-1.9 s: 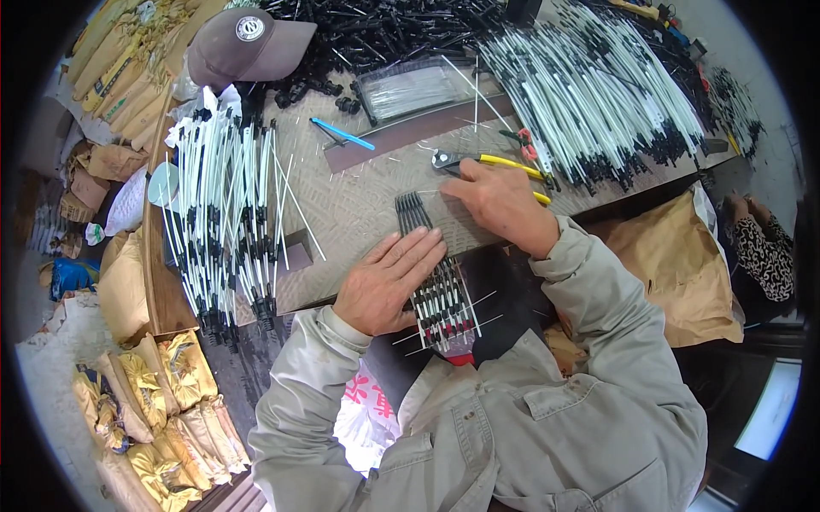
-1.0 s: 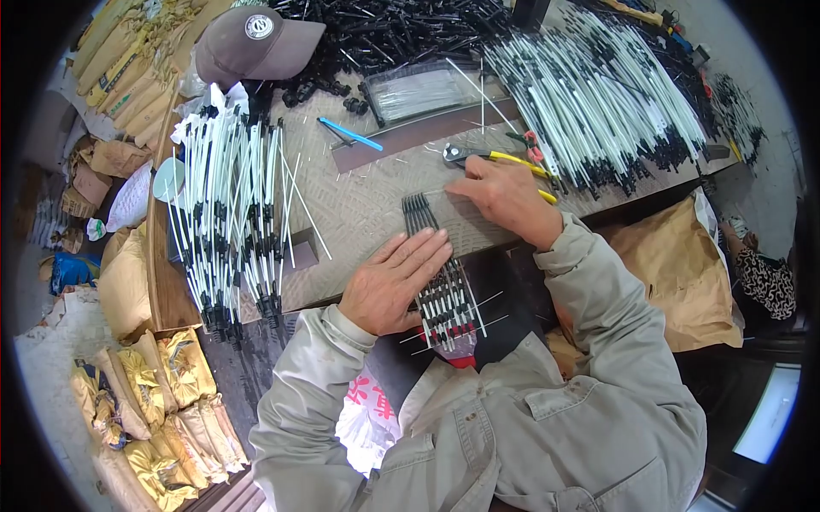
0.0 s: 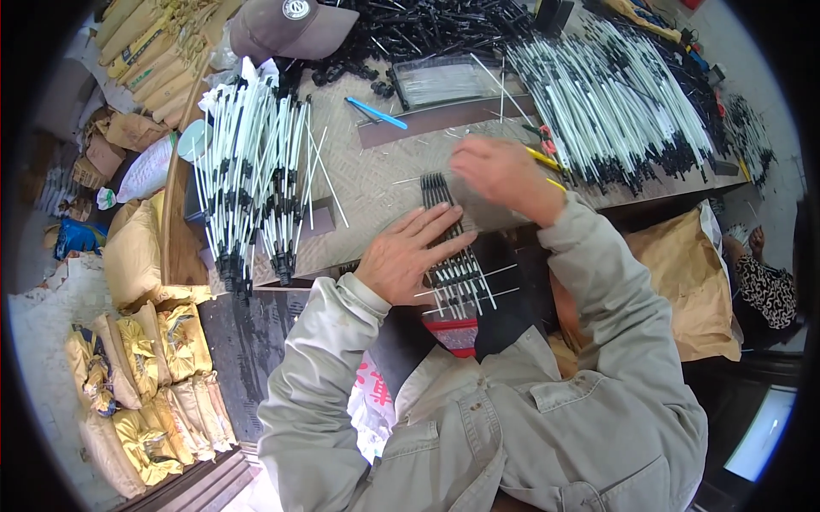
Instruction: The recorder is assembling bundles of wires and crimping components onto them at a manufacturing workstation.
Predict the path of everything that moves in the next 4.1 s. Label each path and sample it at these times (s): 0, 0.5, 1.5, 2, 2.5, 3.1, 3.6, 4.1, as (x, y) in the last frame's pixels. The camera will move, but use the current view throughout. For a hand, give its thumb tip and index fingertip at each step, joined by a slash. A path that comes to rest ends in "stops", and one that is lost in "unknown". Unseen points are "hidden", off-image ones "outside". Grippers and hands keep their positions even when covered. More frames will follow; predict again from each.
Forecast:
bundle of white ribs with black tips: (452, 260) (448, 257) (448, 246) (502, 291) (527, 306) (543, 311) (539, 324) (547, 319)
black plastic hub: hidden hidden hidden hidden hidden hidden outside (494, 265)
left hand: (437, 291)/(472, 231) (450, 281)/(466, 230) (454, 273)/(455, 228) (495, 297)/(504, 262) (516, 326)/(514, 316) (361, 80)/(347, 80) outside (479, 262)/(485, 246)
right hand: (468, 177)/(465, 171) (458, 305)/(459, 293) (452, 302)/(441, 226) (490, 311)/(476, 282) (530, 284)/(517, 271) (529, 298)/(515, 285) (527, 315)/(514, 301) (536, 311)/(523, 298)

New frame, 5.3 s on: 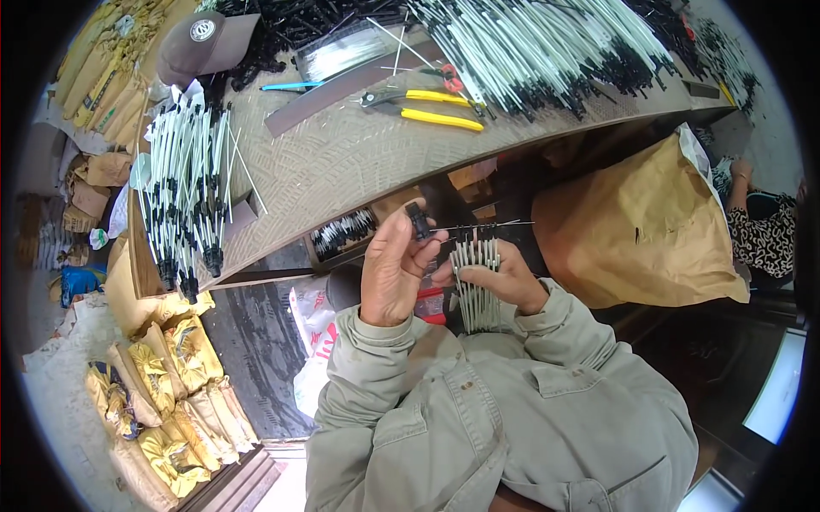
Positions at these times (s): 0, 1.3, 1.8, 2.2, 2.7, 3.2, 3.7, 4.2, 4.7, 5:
bundle of white ribs with black tips: (477, 282) (469, 283) (471, 286) (465, 286) (463, 284) (464, 289) (459, 285) (460, 289) stops
black plastic hub: (419, 221) (428, 241) (430, 247) (424, 249) (418, 253) (413, 263) (413, 268) (417, 281) (422, 286) (422, 298)
left hand: (397, 220)/(417, 204) (433, 268)/(416, 223) (434, 275)/(419, 232) (433, 271)/(413, 236) (419, 269)/(411, 238) (413, 280)/(404, 250) (414, 282)/(403, 250) (408, 291)/(417, 260) (417, 302)/(421, 272) (414, 309)/(422, 281)
right hand: (460, 271)/(445, 261) (452, 285)/(443, 256) (449, 293)/(448, 272) (446, 296)/(438, 272) (441, 291)/(438, 255) (442, 295)/(440, 260) (440, 293)/(436, 262) (446, 298)/(437, 278) (442, 303)/(442, 280) (443, 311)/(442, 294)

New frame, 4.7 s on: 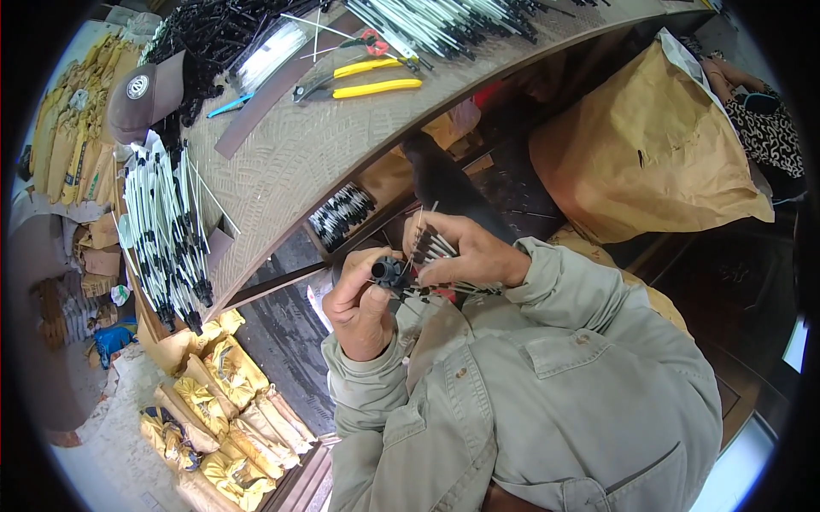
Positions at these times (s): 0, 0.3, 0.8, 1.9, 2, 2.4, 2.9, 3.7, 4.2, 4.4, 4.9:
bundle of white ribs with black tips: (436, 262) (436, 270) (437, 276) (468, 267) (464, 262) (422, 286) (414, 256) (441, 255) (437, 250) (436, 255) (429, 254)
black plastic hub: (387, 271) (390, 284) (396, 292) (459, 253) (454, 251) (384, 271) (365, 253) (390, 256) (355, 271) (348, 265) (350, 261)
left hand: (382, 291)/(385, 255) (380, 298)/(389, 265) (387, 307)/(396, 272) (474, 288)/(457, 221) (466, 282)/(447, 231) (398, 279)/(375, 251) (381, 266)/(359, 236) (402, 272)/(387, 239) (364, 276)/(354, 245) (350, 272)/(348, 244) (358, 263)/(349, 237)
right hand: (416, 283)/(412, 258) (416, 293)/(415, 273) (425, 305)/(419, 284) (486, 253)/(472, 228) (471, 263)/(468, 240) (442, 339)/(421, 240) (412, 264)/(410, 239) (434, 280)/(418, 258) (412, 292)/(390, 256) (408, 291)/(402, 242) (408, 263)/(406, 242)

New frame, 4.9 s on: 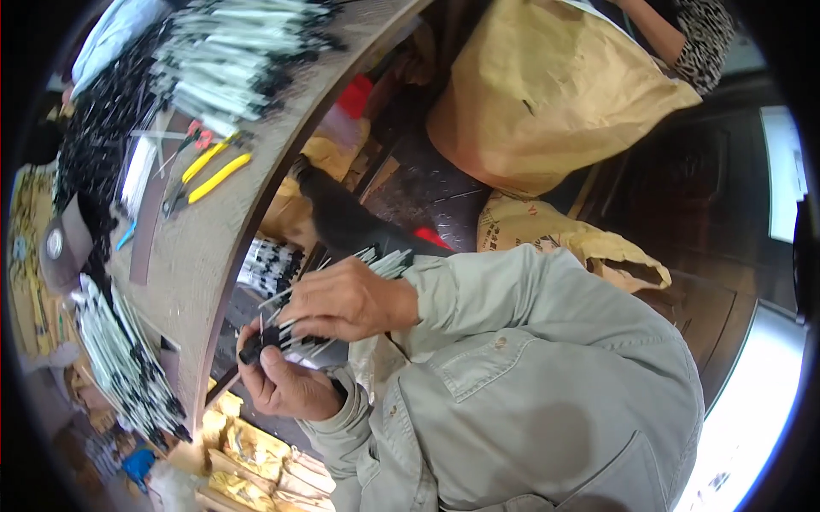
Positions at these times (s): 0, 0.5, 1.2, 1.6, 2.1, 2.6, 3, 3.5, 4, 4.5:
bundle of white ribs with black tips: (320, 314) (308, 327) (310, 319) (314, 329) (316, 331) (321, 334) (323, 323) (324, 325) (289, 429) (275, 424)
black plastic hub: (256, 347) (264, 344) (279, 354) (274, 365) (270, 366) (286, 363) (294, 353) (280, 351) (274, 434) (270, 426)
yellow-handled pliers: (199, 179) (199, 179) (199, 179) (199, 179) (199, 179) (199, 179) (199, 179) (199, 179) (201, 168) (263, 368)
left hand: (261, 348)/(248, 325) (268, 354)/(253, 326) (298, 341)/(268, 326) (287, 359)/(272, 334) (274, 370)/(264, 337) (299, 357)/(280, 338) (309, 322)/(287, 324) (291, 325)/(271, 332) (272, 414)/(259, 424) (270, 409)/(257, 418)
right hand: (301, 331)/(291, 315) (297, 324)/(286, 316) (328, 344)/(294, 319) (344, 368)/(311, 332) (308, 339)/(301, 328) (322, 337)/(313, 327) (338, 322)/(326, 317) (325, 278)/(312, 265) (210, 172)/(207, 155) (279, 359)/(260, 358)

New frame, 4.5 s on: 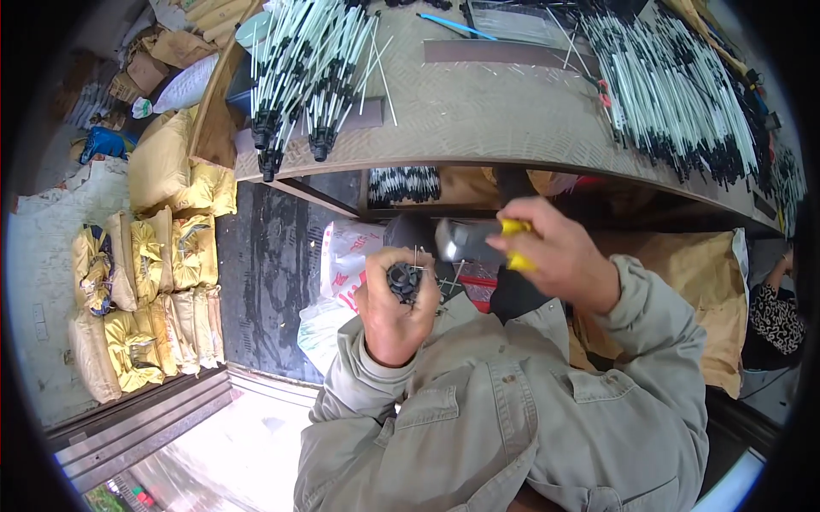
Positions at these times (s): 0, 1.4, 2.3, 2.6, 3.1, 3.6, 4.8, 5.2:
bundle of white ribs with black tips: (413, 284) (435, 298) (449, 334) (446, 322) (455, 318) (464, 305) (458, 310) (459, 302)
black plastic hub: (404, 280) (430, 297) (440, 350) (437, 335) (449, 328) (458, 316) (459, 312) (467, 307)
yellow-handled pliers: (506, 243) (515, 250) (522, 344) (529, 335) (536, 333) (532, 291) (523, 346) (500, 255)
left hand: (424, 269)/(411, 261) (447, 292)/(434, 271) (477, 384)/(481, 320) (478, 369)/(483, 308) (479, 367)/(492, 297) (501, 337)/(495, 284) (468, 378)/(505, 272) (443, 403)/(450, 230)
right hand: (512, 253)/(511, 235) (493, 220)/(507, 214) (548, 374)/(506, 341) (556, 335)/(530, 306) (560, 341)/(532, 306) (556, 278)/(535, 253) (549, 360)/(551, 374) (476, 290)/(472, 279)

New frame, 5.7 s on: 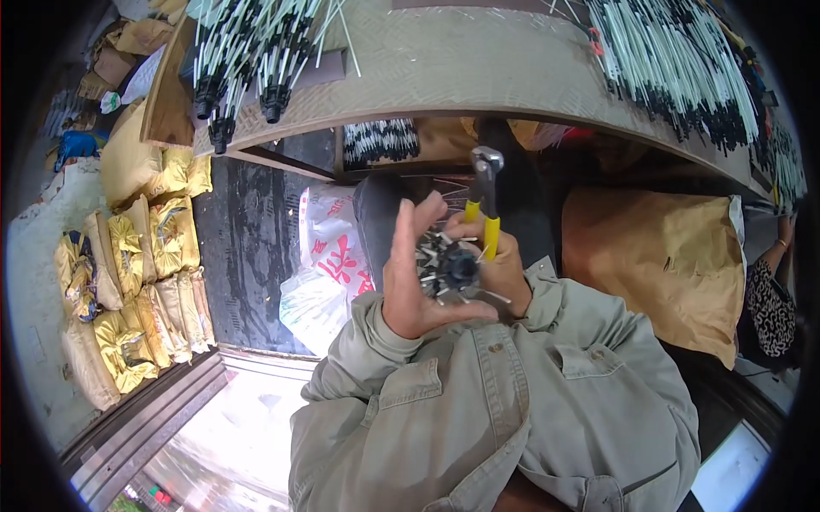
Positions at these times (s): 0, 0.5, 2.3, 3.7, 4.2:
bundle of white ribs with black tips: (442, 262) (409, 293) (421, 295) (415, 264) (409, 277)
black plastic hub: (459, 266) (383, 307) (393, 309) (388, 271) (376, 288)
yellow-handled pliers: (484, 209) (449, 238) (498, 297) (468, 249) (486, 262)
left hand: (490, 326)/(402, 196) (445, 288)/(432, 269) (446, 335)/(437, 272) (453, 288)/(419, 237) (439, 310)/(416, 254)
right hand: (455, 250)/(447, 239) (444, 270)/(441, 246) (540, 317)/(500, 294) (488, 279)/(498, 242) (512, 288)/(507, 257)

